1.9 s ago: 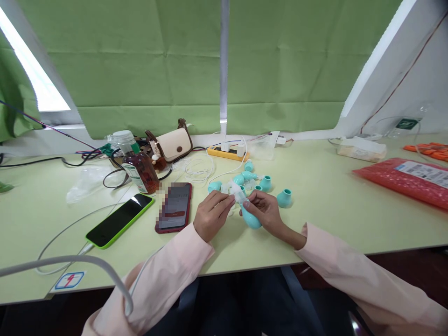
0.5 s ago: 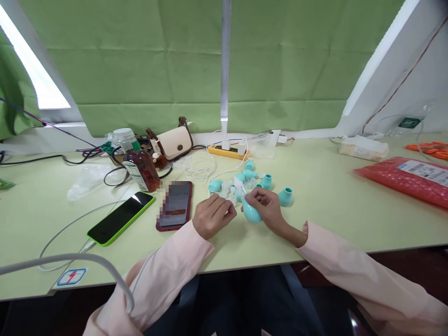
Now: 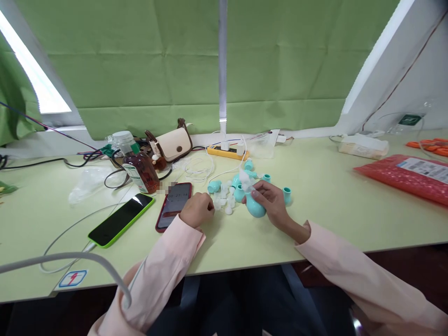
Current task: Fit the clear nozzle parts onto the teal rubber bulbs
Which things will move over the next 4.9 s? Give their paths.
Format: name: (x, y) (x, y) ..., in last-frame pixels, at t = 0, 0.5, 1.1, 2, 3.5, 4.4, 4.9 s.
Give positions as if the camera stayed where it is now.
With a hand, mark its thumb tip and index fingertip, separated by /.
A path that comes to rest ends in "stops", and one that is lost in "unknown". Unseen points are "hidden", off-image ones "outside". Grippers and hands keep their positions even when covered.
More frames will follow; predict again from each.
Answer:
teal rubber bulb: (255, 205) (245, 207) (244, 214) (240, 211) (256, 206) stops
clear plastic nozzle: (246, 183) (236, 201) (233, 209) (229, 205) (230, 190) hidden hidden
left hand: (211, 208)/(214, 212) (213, 188)/(217, 196) (222, 191)/(215, 209) (229, 200)/(221, 208) (237, 205)/(235, 198) (238, 210)/(231, 196) (238, 208)/(232, 203)
right hand: (253, 192)/(255, 194) (239, 206)/(239, 201) (235, 217)/(233, 210) (233, 214)/(235, 213) (266, 207)/(261, 198) (264, 172)/(264, 173) (260, 176)/(262, 176)

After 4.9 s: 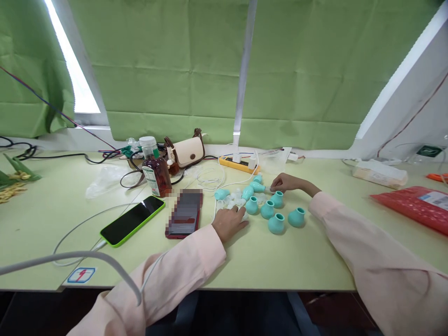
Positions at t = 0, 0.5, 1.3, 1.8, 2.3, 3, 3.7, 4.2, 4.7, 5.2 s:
teal rubber bulb: (258, 188) (272, 171) (241, 228) (233, 215) (245, 231) (267, 239) (261, 233) (259, 233) (263, 236) (273, 226)
clear plastic nozzle: (269, 191) (293, 167) (253, 221) (242, 206) (251, 212) (252, 221) (255, 212) (253, 212) (251, 214) (258, 207)
left hand: (249, 222)/(242, 216) (254, 221)/(244, 203) (251, 230)/(249, 225) (242, 212)/(241, 205) (247, 222)/(247, 219) (248, 225)/(250, 227) (248, 220)/(253, 217) (249, 220)/(254, 221) (246, 220)/(245, 220) (236, 220)/(236, 221)
right hand: (272, 191)/(274, 192) (298, 165)/(298, 164) (254, 205)/(265, 222) (244, 221)/(252, 227) (254, 217)/(247, 217) (256, 217)/(256, 231) (258, 212)/(259, 224) (256, 214)/(254, 225) (254, 212)/(254, 226) (262, 203)/(259, 218)

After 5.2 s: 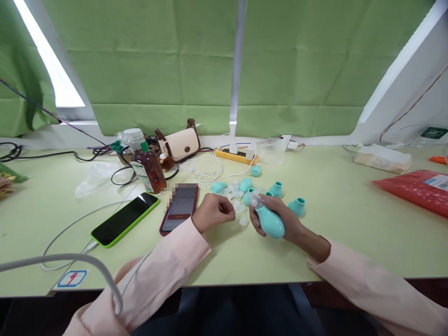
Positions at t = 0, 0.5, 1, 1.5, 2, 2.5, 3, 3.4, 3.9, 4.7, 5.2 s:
teal rubber bulb: (271, 222) (258, 221) (250, 228) (262, 212) (253, 215) (249, 213) stops
teal rubber bulb: (255, 171) (255, 171) (255, 171) (255, 171) (255, 171) (255, 171) (254, 169) (258, 183) (269, 221) (277, 210) (264, 220)
clear plastic nozzle: (255, 201) (241, 216) (239, 224) (230, 219) (234, 211) hidden hidden hidden hidden hidden hidden
clear plastic nozzle: hidden hidden hidden hidden hidden hidden hidden hidden (241, 223) (263, 213) (246, 222)
left hand: (233, 214)/(233, 216) (228, 198)/(234, 201) (239, 205)/(230, 222) (235, 225)/(231, 218) (232, 220)/(235, 205) (226, 218)/(233, 201) (234, 209)/(236, 201) (234, 208)/(235, 203) (252, 226)/(245, 225) (241, 226)/(229, 223) (234, 215)/(226, 207)
right hand: (259, 197)/(256, 212) (239, 229)/(245, 218) (240, 237)/(238, 237) (251, 215)/(254, 212) (251, 211)/(252, 209) (271, 167)/(258, 161) (258, 175)/(251, 170) (263, 171)/(262, 171) (270, 237)/(283, 244) (269, 221)/(303, 220) (257, 229)/(289, 238)

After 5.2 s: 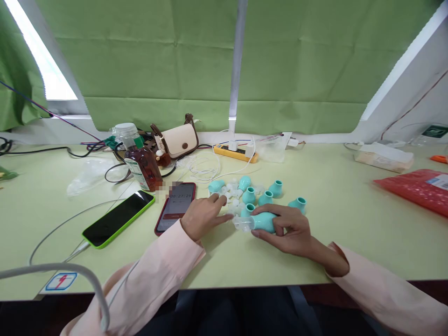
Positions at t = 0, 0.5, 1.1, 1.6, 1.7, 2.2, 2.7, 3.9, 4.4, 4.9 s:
teal rubber bulb: (264, 222) (260, 234) (277, 215) (304, 211) (305, 213) (295, 219) stops
clear plastic nozzle: (244, 223) (245, 234) (243, 223) (247, 229) (246, 229) (242, 229) (240, 229) (246, 229) (247, 229) (249, 224)
left hand: (233, 215)/(224, 207) (253, 227)/(237, 244) (247, 221)/(244, 229) (252, 231)/(248, 233) (253, 234)/(250, 231) (246, 218)/(246, 231) (242, 217)/(241, 237) (246, 236)/(240, 238) (245, 237)/(245, 235) (245, 230)/(248, 228)
right hand: (256, 231)/(290, 240) (254, 246)/(290, 245) (275, 226)/(306, 227) (297, 216)/(309, 204) (302, 217)/(306, 198) (300, 221)/(302, 217) (299, 220)/(302, 214) (249, 239)/(256, 237) (249, 237)/(257, 239) (252, 235)/(256, 235)

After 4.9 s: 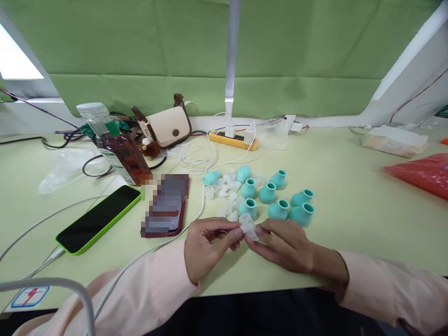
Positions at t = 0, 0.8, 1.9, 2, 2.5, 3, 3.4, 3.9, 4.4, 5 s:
teal rubber bulb: (279, 210) (279, 210) (279, 210) (279, 210) (279, 210) (278, 210) (283, 207) (284, 154) hidden hidden
teal rubber bulb: (302, 215) (302, 215) (302, 215) (302, 215) (302, 215) (296, 217) (301, 214) (294, 159) hidden hidden
teal rubber bulb: (248, 189) (248, 189) (248, 189) (248, 189) (248, 189) (255, 194) (252, 191) stops
clear plastic nozzle: (249, 227) (243, 231) (243, 236) (244, 236) (252, 224) stops
left hand: (244, 234)/(247, 230) (241, 230)/(240, 234) (221, 213)/(225, 211) (226, 219)/(231, 210) (262, 233)/(270, 204) (267, 216)/(269, 200) (259, 212)/(263, 194) (255, 226)/(260, 223) (248, 225)/(251, 223) (250, 225)/(251, 224)
right hand: (252, 237)/(257, 238) (247, 234)/(253, 237) (249, 232)/(254, 231) (250, 229)/(252, 226) (286, 238)/(271, 236) (277, 218)/(279, 197) (279, 214)/(284, 202) (279, 158)/(289, 149) (274, 156)/(275, 150) (251, 213)/(248, 197)

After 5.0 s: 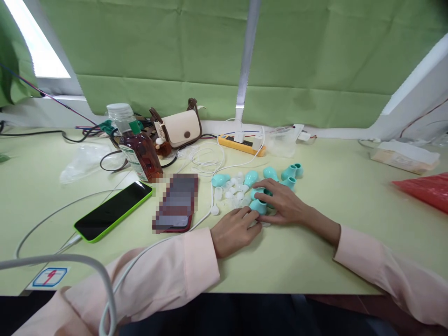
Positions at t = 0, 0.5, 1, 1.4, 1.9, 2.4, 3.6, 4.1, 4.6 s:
teal rubber bulb: (258, 206) (270, 193) (267, 154) (261, 154) (262, 156) stops
teal rubber bulb: (251, 178) (251, 178) (251, 178) (251, 178) (251, 178) (251, 178) (239, 234) (227, 206) (234, 208)
clear plastic nozzle: hidden hidden hidden hidden hidden hidden (252, 222) (261, 207) (247, 242)
left hand: (257, 228)/(258, 226) (258, 230)/(265, 225) (255, 226)/(264, 220) (257, 228)/(264, 220) (250, 222)/(260, 220) (243, 216)/(250, 212) (249, 240)/(250, 224) (234, 211)/(241, 206) (235, 212)/(238, 208)
right hand: (258, 216)/(256, 201) (267, 197)/(274, 188) (262, 152)/(273, 151) (254, 158)/(263, 152) (257, 162)/(262, 153) (262, 162)/(264, 152) (262, 237)/(252, 220) (258, 214)/(255, 200) (251, 265)/(242, 257)

